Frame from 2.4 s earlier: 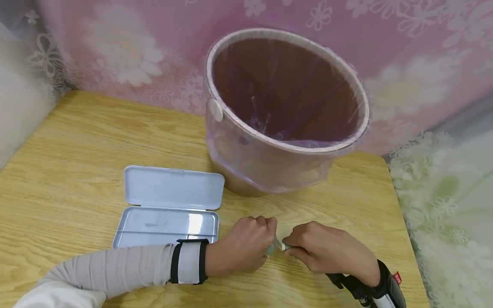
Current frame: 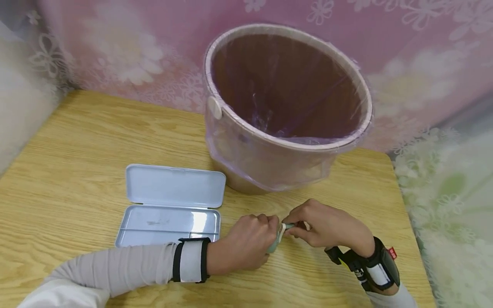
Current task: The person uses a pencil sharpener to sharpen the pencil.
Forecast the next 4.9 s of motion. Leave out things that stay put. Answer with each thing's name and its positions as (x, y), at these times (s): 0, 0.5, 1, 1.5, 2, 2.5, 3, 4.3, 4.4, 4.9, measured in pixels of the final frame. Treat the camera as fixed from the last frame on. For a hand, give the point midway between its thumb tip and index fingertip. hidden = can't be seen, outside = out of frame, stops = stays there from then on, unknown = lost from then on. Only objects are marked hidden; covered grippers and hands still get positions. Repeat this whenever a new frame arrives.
right hand: (289, 236) (283, 238) (288, 267) (294, 258) (283, 224) (284, 251) (297, 255) (291, 267) (295, 269) (286, 226)

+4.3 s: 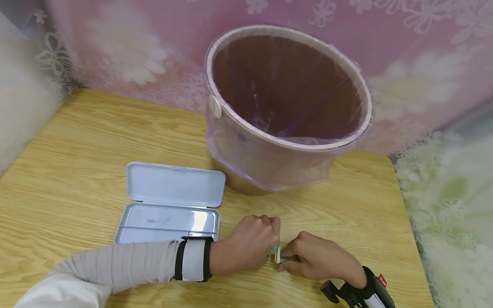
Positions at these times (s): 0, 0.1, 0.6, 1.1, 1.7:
left hand: (271, 233) (271, 232) (271, 237) (271, 239) (277, 242)
right hand: (289, 268) (293, 270) (284, 227) (280, 239) (274, 239)

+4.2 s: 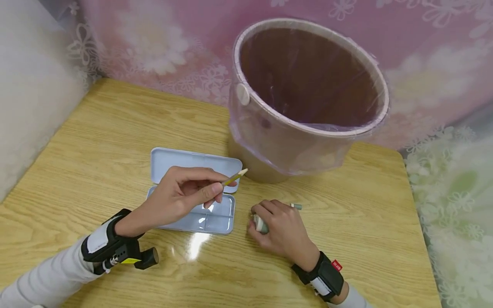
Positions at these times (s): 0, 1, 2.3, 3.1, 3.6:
short yellow pencil: (223, 184) (195, 201) (199, 205) (188, 195) (188, 195)
light blue pencil case: (194, 190) (194, 190) (194, 190) (179, 180) (178, 179)
left hand: (228, 188) (193, 204) (190, 200) (161, 223) (171, 215)
right hand: (257, 217) (256, 216) (249, 233) (214, 237) (261, 216)

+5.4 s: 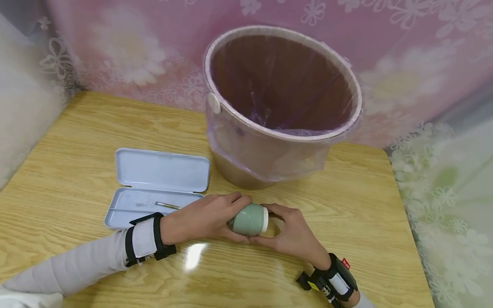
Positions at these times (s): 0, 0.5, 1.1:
green hand-crank pencil sharpener: (249, 220) (232, 218) (211, 203)
clear shavings drawer: hidden (260, 223) (279, 204)
left hand: (251, 226) (240, 222) (220, 206)
right hand: (256, 225) (263, 227) (292, 208)

